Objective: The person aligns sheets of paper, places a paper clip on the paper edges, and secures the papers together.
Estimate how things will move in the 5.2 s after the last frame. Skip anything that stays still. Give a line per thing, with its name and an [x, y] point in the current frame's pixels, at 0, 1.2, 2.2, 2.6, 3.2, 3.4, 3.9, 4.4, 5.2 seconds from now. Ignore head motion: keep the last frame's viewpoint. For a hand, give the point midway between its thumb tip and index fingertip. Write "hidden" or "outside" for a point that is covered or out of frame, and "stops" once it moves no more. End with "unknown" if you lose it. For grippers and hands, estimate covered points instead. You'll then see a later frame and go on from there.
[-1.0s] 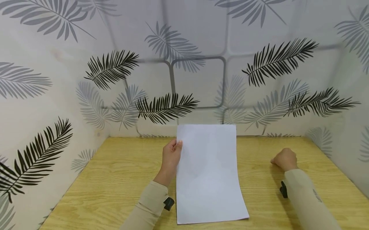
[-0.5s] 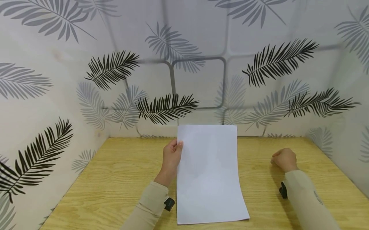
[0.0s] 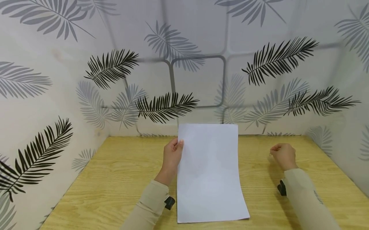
stack of white paper sheets: [209, 171] [210, 172] [211, 172] [211, 172] [213, 174] [213, 174] stops
small green paper clip: hidden [264, 139] [259, 131] [254, 126] [250, 124] [248, 124] [240, 122] [233, 123] [218, 122]
left hand: [185, 138] [186, 139] [187, 139] [188, 139] [189, 141] [190, 141] stops
right hand: [265, 148] [260, 136] [255, 128] [251, 124] [247, 122] [245, 122] [238, 121] [232, 121] [218, 121]

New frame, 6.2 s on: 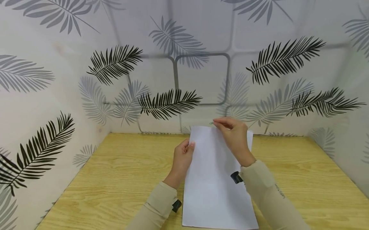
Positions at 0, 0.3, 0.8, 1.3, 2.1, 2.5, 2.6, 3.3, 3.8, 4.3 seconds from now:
small green paper clip: [212, 123] [208, 124] [204, 125] [202, 126] [202, 127] [203, 128] stops
right hand: [212, 121] [209, 122] [205, 123] [204, 125] [204, 125] stops

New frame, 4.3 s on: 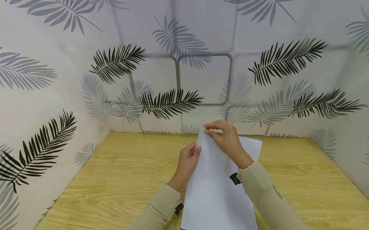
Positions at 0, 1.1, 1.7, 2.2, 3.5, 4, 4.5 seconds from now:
small green paper clip: [205, 130] [204, 131] [204, 132] [198, 130] [188, 126] [187, 127] [190, 124]
left hand: [202, 144] [202, 143] [202, 144] [197, 142] [191, 139] [189, 139] [191, 144]
right hand: [205, 128] [202, 131] [203, 131] [237, 118] [234, 166] stops

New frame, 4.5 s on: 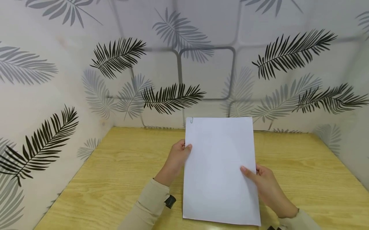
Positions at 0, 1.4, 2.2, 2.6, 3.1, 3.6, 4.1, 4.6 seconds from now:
stack of white paper sheets: [220, 169] [215, 157] [213, 160] [214, 161] [213, 161] [213, 164] [212, 165] [212, 168]
small green paper clip: [191, 120] [189, 113] [191, 116] [193, 119] [193, 120] [192, 126] [191, 130] [191, 135]
left hand: [192, 140] [188, 150] [187, 150] [189, 150] [189, 150] [188, 151] [190, 154] [193, 164]
right hand: [238, 161] [231, 151] [233, 155] [234, 156] stops

